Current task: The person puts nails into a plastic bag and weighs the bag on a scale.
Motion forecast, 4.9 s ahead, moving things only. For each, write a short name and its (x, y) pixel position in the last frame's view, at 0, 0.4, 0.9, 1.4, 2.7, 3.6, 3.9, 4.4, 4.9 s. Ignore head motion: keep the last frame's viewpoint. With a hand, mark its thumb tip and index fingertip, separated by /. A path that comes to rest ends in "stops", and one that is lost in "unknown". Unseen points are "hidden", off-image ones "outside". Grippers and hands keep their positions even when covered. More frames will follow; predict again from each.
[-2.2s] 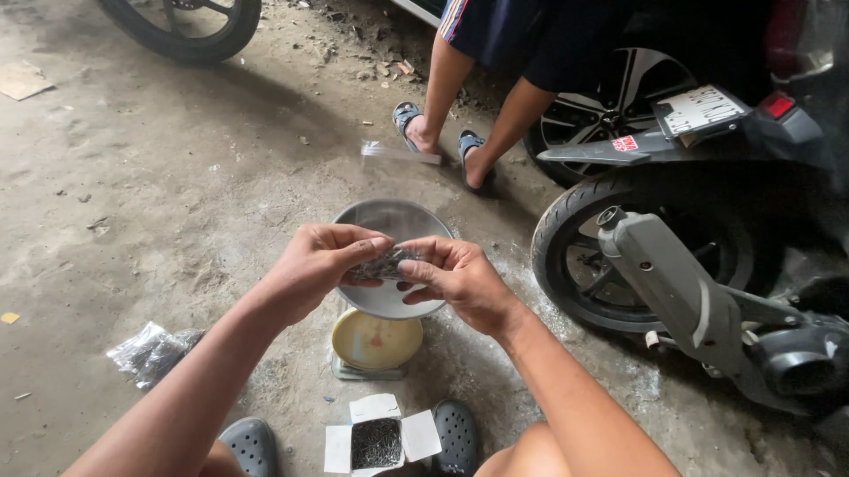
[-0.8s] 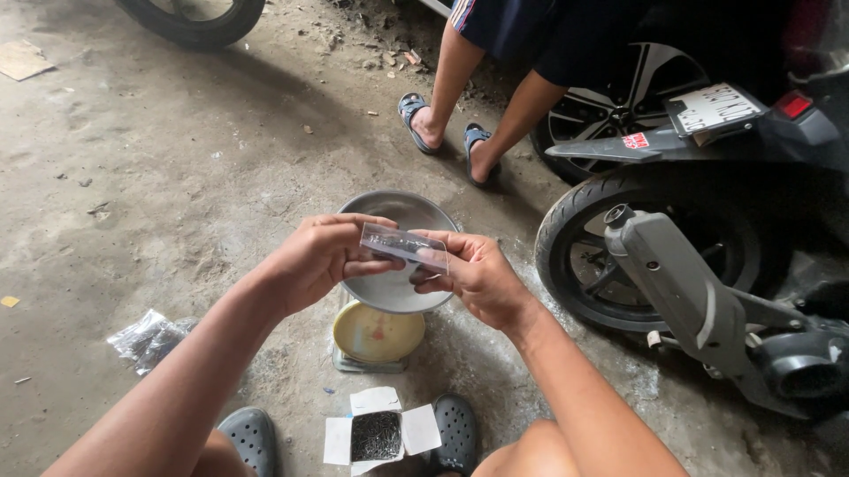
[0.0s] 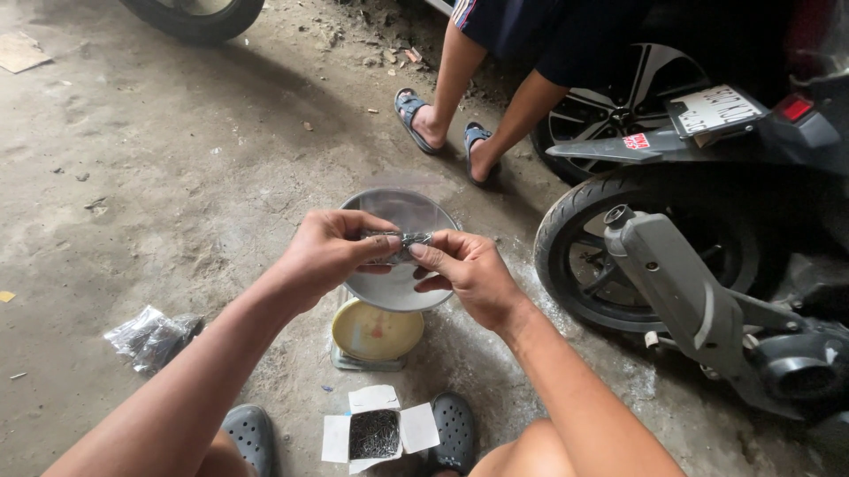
small clear zip bag of nails: (401, 244) (402, 244) (400, 244) (399, 251) (403, 238) (402, 225) (406, 227) (405, 239) (398, 262)
left hand: (402, 240)/(398, 231) (400, 248)/(397, 229) (395, 246)/(395, 228) (386, 238)/(397, 225) (391, 224)/(397, 218) (406, 231)/(400, 206) (401, 230)/(398, 210) (399, 236)/(400, 220) (401, 260)/(402, 246)
right hand: (409, 245)/(408, 251) (411, 246)/(412, 253) (414, 243)/(411, 242) (427, 244)/(417, 233) (427, 230)/(416, 234) (412, 238)/(414, 235) (415, 238)/(417, 237) (420, 230)/(417, 233) (401, 243)/(396, 235)

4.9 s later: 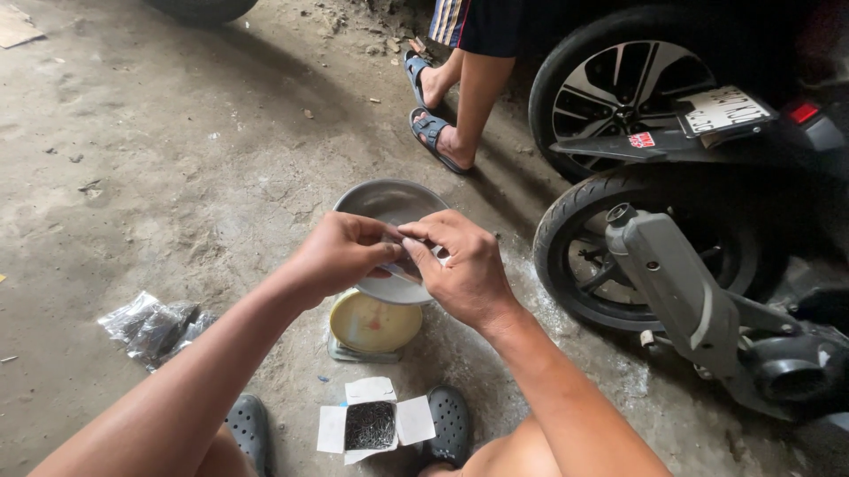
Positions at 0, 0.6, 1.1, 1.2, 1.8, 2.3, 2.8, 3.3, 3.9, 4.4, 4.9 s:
small clear zip bag of nails: (402, 256) (398, 277) (397, 278) (398, 279) (401, 277) (392, 248) (387, 238) (399, 242) (399, 249) stops
thin pale strip: hidden hidden hidden hidden hidden (444, 228) (475, 277) (504, 315) hidden hidden hidden
left hand: (405, 254)/(405, 239) (393, 273)/(395, 254) (393, 274)/(395, 253) (389, 274)/(395, 256) (394, 275)/(403, 267) (384, 246)/(392, 227) (376, 237)/(377, 218) (390, 241)/(390, 222) (393, 244)/(392, 224) (393, 245)/(395, 226) (393, 245)/(399, 226)
right hand: (406, 236)/(401, 228) (395, 251)/(397, 248) (398, 257)/(396, 248) (398, 258)/(397, 246) (405, 244)/(397, 245) (471, 214)/(466, 213) (495, 277)/(483, 267) (518, 316)/(512, 304) (516, 318)/(509, 307) (505, 322)/(508, 284) (512, 252)/(497, 268)

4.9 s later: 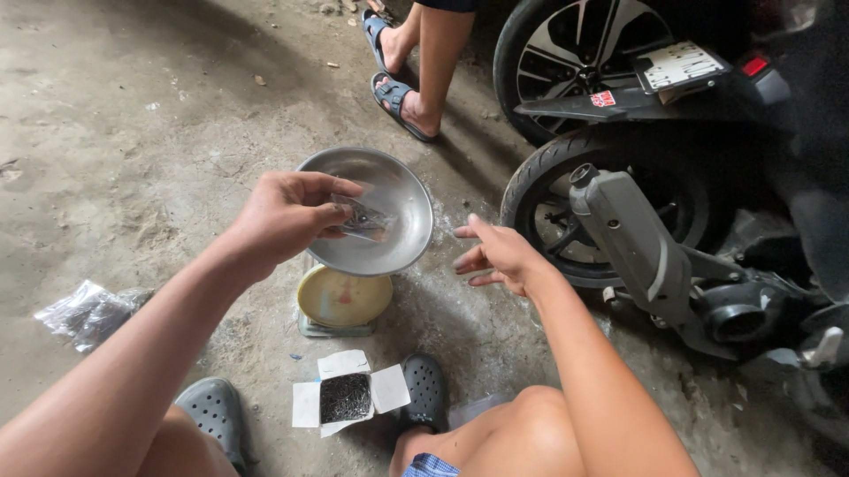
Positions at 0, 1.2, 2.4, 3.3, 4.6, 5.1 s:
small clear zip bag of nails: (361, 220) (376, 218) (330, 252) (391, 306) outside (96, 410)
left hand: (348, 212)/(355, 192) (362, 210)/(371, 192) (332, 262)/(348, 231) (385, 306)/(402, 290) outside (97, 410)/(88, 406)
right hand: (475, 215)/(462, 233) (394, 221)/(388, 197) (432, 204)/(414, 184) (458, 205)/(403, 237) (502, 313)/(491, 296) (524, 317)/(516, 299)

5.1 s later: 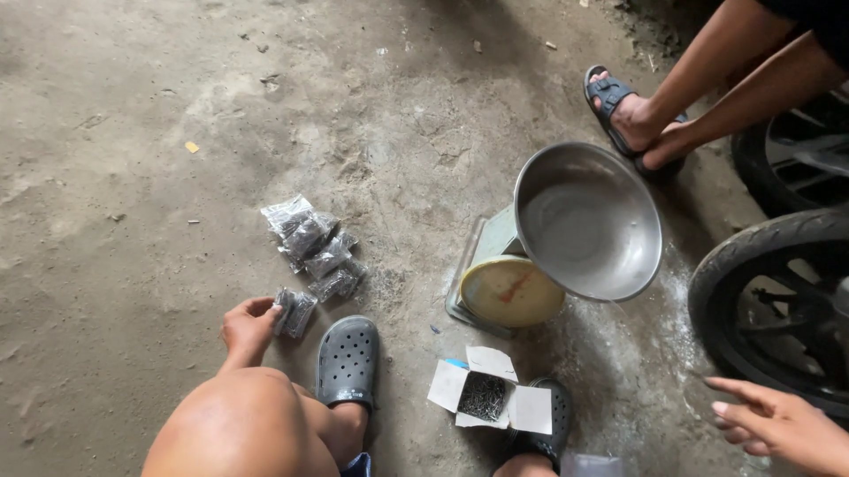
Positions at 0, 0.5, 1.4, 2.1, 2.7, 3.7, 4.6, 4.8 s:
left hand: (279, 308)/(273, 301) (279, 310)/(269, 309) (466, 165)/(463, 128) (448, 314)/(455, 272) (469, 255)/(474, 233) (590, 274)/(586, 289) (705, 337)/(701, 338) (717, 362)/(709, 360)
right hand: (718, 409)/(708, 380) (701, 405)/(688, 379) (476, 403)/(480, 395) (466, 395)/(462, 385) (469, 387)/(457, 386) (462, 390)/(451, 389) (458, 384)/(454, 391) (459, 385)/(455, 395)

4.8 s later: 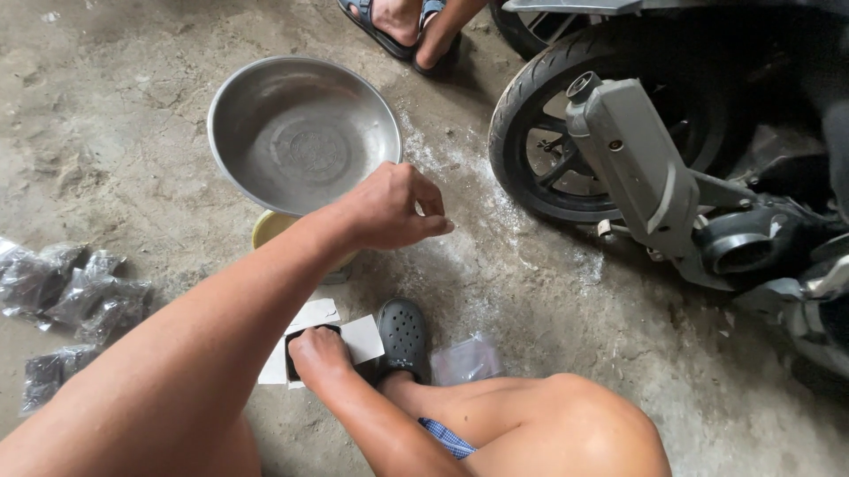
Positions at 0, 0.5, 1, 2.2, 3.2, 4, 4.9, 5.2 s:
pinch of small nails: hidden hidden hidden (315, 349) (328, 345) (326, 346) (357, 204) (328, 174)
left hand: (443, 226)/(443, 226) (443, 231)/(448, 225) (429, 212)/(462, 185) (262, 176)/(281, 169) (251, 196)/(272, 190) (230, 195)/(243, 183) (199, 203)/(212, 190) (175, 212)/(190, 197)
right hand: (306, 351)/(307, 362) (302, 348)/(307, 358) (306, 351)/(307, 354) (315, 354)/(312, 341) (327, 357)/(328, 341) (328, 354)/(324, 339) (342, 210)/(356, 192) (329, 172)/(331, 155)

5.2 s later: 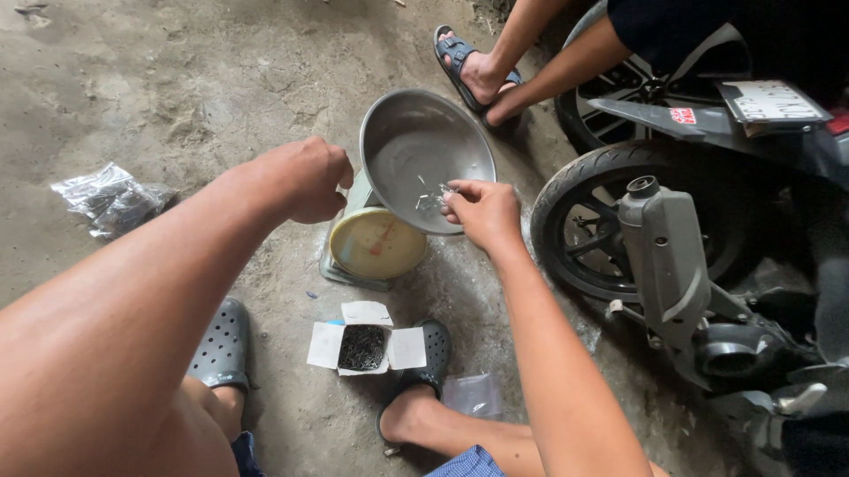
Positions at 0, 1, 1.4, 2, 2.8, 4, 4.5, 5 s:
pinch of small nails: hidden hidden hidden hidden hidden (348, 346) (361, 352) (386, 352)
left hand: (337, 198)/(342, 188) (316, 203)/(325, 192) (308, 204)/(316, 190) (292, 201)/(297, 186) (297, 210)/(306, 195) (289, 213)/(293, 198) (291, 220)/(295, 201) (270, 220)/(274, 199)
right hand: (447, 199)/(449, 185) (346, 357)/(347, 345) (350, 356)/(347, 351) (351, 353)/(343, 354) (347, 361)/(346, 353) (352, 359)/(353, 357) (367, 355)/(364, 349) (387, 350)/(388, 344)

